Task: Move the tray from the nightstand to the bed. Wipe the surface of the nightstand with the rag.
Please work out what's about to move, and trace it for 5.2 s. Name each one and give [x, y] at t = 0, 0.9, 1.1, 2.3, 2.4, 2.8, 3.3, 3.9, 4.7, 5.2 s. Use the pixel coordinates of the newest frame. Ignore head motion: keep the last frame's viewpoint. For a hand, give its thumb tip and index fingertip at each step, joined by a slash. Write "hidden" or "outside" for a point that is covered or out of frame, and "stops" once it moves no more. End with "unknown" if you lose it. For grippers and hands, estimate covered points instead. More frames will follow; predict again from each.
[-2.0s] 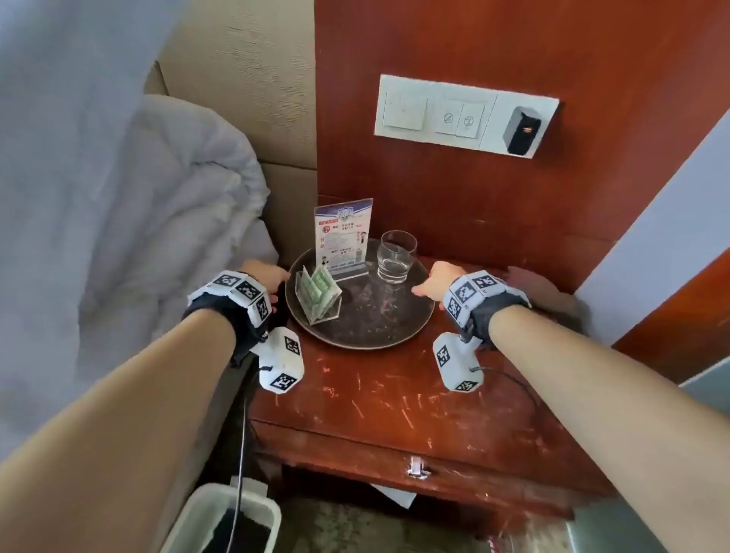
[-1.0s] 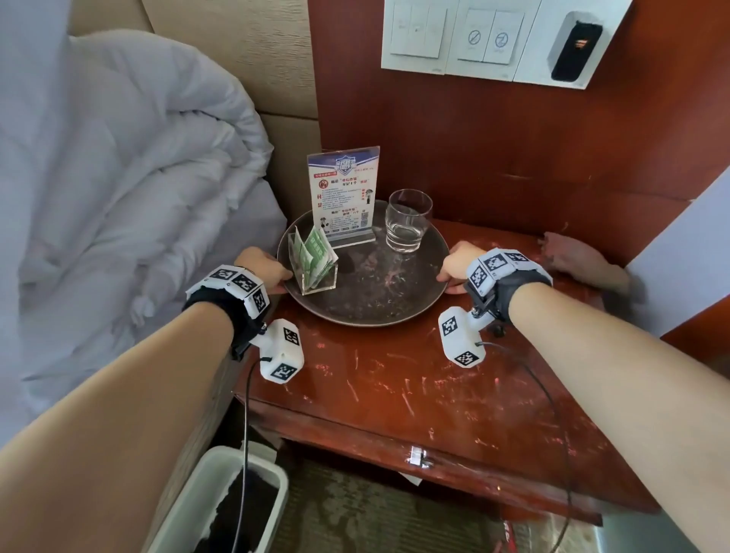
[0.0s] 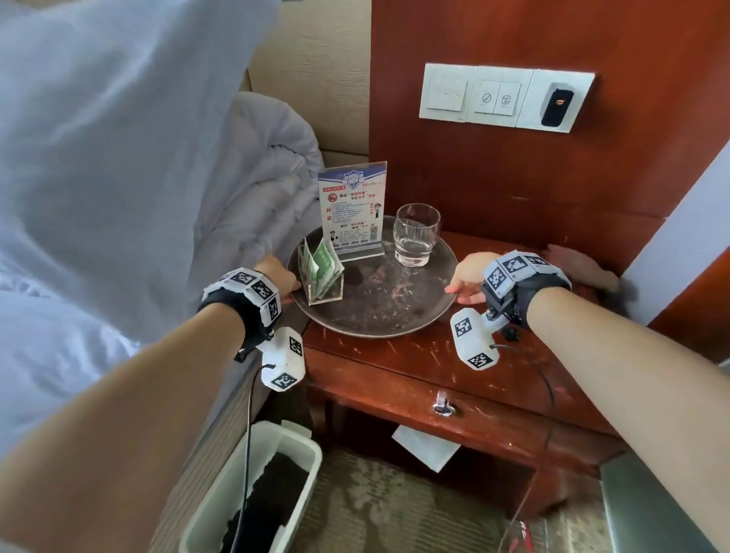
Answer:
round dark tray: [374, 279] [142, 535] outside outside outside outside outside hidden hidden hidden
left hand: [295, 285]/[295, 287] outside/[9, 529] outside unknown
right hand: [450, 294]/[452, 289] [310, 458]/[302, 473] [207, 481]/[201, 505] [69, 395]/[56, 403] [57, 398]/[55, 412] [37, 412]/[97, 379] [203, 432]/[234, 431] [485, 347]/[496, 359] [589, 267]/[600, 273] [614, 262]/[614, 265]

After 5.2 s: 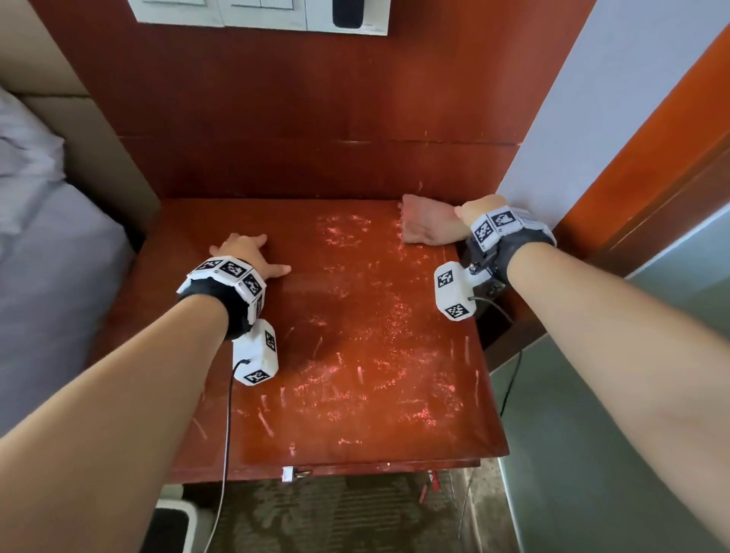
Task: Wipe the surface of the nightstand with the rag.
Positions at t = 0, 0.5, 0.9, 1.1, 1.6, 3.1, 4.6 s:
brown rag: [436, 221] [351, 227] [370, 254] [369, 254] [395, 264] [397, 215] [375, 210]
left hand: [289, 267]/[262, 233] [293, 270]/[266, 241] [293, 269]/[267, 241] [296, 266]/[272, 232] [363, 262]/[359, 239] [383, 226]/[363, 211] [307, 268]/[289, 219]
right hand: [473, 210]/[475, 211] [358, 231]/[340, 210] [400, 268]/[406, 241] [398, 279]/[405, 242] [425, 291]/[439, 262] [421, 229]/[423, 201] [359, 222]/[367, 206]

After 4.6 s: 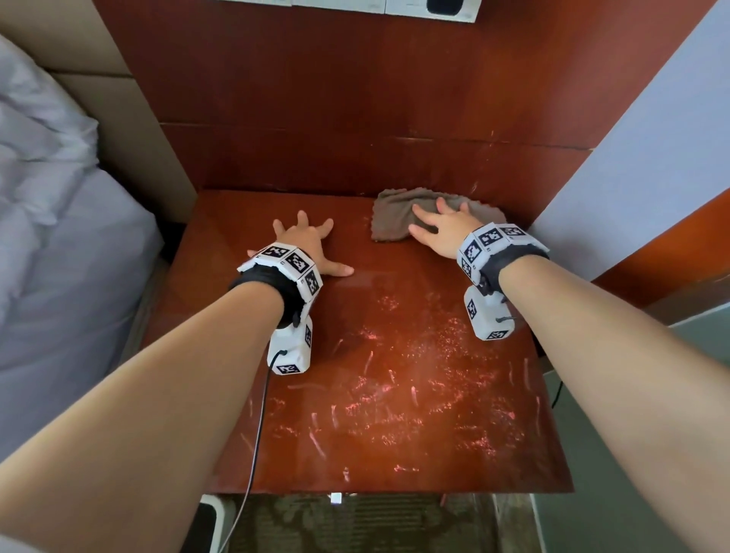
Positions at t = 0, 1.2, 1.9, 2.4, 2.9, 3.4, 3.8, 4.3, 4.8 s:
brown rag: [428, 214] [442, 219] [445, 250] [443, 241] [442, 220] [444, 237] [447, 260] [441, 256] [404, 231]
left hand: [352, 273]/[332, 217] [352, 271]/[330, 216] [353, 271]/[331, 217] [352, 269]/[330, 215] [352, 271]/[332, 213] [351, 266]/[332, 211] [337, 267]/[313, 214] [301, 280]/[279, 224] [303, 278]/[281, 221]
right hand: [409, 226]/[414, 207] [439, 218]/[440, 208] [439, 267]/[438, 249] [434, 254]/[434, 237] [428, 237]/[430, 211] [430, 265]/[425, 234] [426, 266]/[422, 253] [391, 256]/[406, 225] [346, 238]/[362, 207]

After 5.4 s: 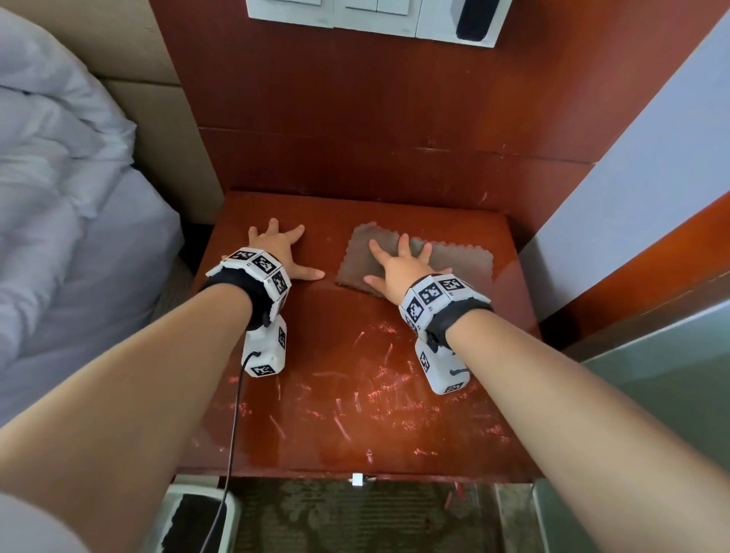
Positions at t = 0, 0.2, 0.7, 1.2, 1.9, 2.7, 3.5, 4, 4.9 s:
brown rag: [415, 262] [413, 256] [401, 226] [402, 240] [389, 267] [360, 222] [464, 268] [468, 268] [455, 230]
left hand: [323, 277]/[302, 224] [322, 279]/[302, 225] [322, 279]/[304, 223] [322, 278]/[305, 221] [283, 301]/[277, 239] [288, 297]/[279, 235] [387, 305]/[367, 244] [389, 301]/[365, 242] [394, 295]/[371, 237]
right hand: [366, 276]/[373, 241] [362, 268]/[370, 233] [350, 232]/[362, 202] [355, 252]/[362, 219] [336, 281]/[342, 243] [310, 234]/[320, 203] [438, 276]/[445, 242] [440, 279]/[447, 246] [426, 238]/[437, 209]

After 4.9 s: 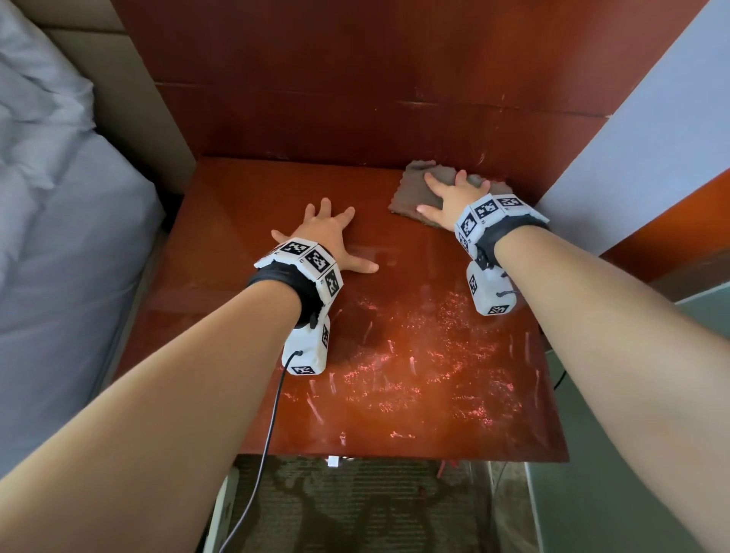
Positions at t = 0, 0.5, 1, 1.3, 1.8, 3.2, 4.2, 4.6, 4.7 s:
brown rag: [447, 197] [452, 235] [414, 229] [347, 211] [318, 184] [412, 234] [266, 215] [241, 210] [244, 204]
left hand: [376, 270]/[353, 206] [374, 270]/[350, 204] [258, 282]/[232, 219] [239, 283]/[213, 218] [244, 277]/[221, 209] [350, 271]/[338, 197] [313, 243]/[299, 218] [266, 229]/[274, 207] [263, 224]/[273, 200]
right hand: [415, 206]/[428, 174] [412, 249]/[422, 212] [354, 243]/[365, 204] [287, 229]/[297, 191] [261, 199]/[273, 162] [420, 224]/[435, 189] [376, 251]/[392, 211] [341, 264]/[347, 209] [341, 264]/[347, 208]

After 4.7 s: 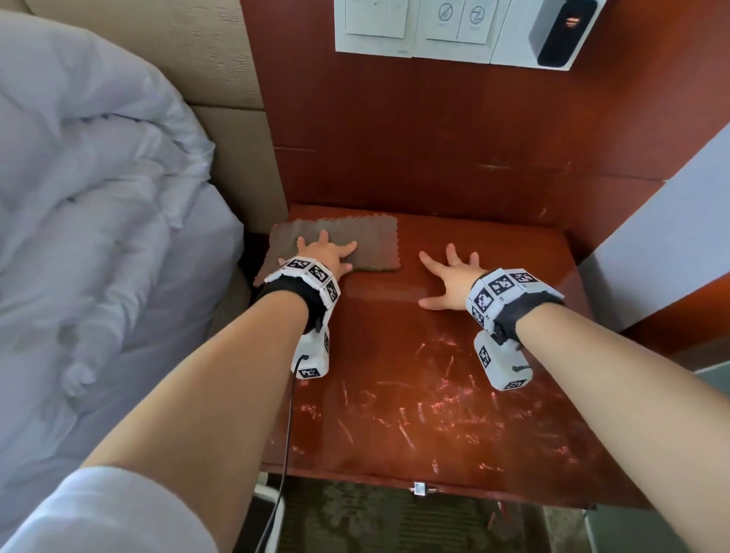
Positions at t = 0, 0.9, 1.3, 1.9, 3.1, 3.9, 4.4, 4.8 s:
brown rag: [331, 245] [333, 242] [322, 276] [329, 249] [316, 289] [297, 375] [292, 382] [288, 396]
left hand: [348, 263]/[354, 242] [343, 263]/[349, 242] [343, 298]/[341, 274] [347, 261]/[343, 247] [322, 310]/[329, 285] [306, 413]/[305, 371] [266, 410]/[256, 376] [257, 443]/[243, 397]
right hand: [419, 302]/[422, 252] [415, 302]/[419, 248] [415, 302]/[420, 249] [416, 301]/[420, 249] [416, 297]/[420, 244] [318, 380]/[312, 335] [315, 386]/[310, 339] [311, 402]/[311, 354]

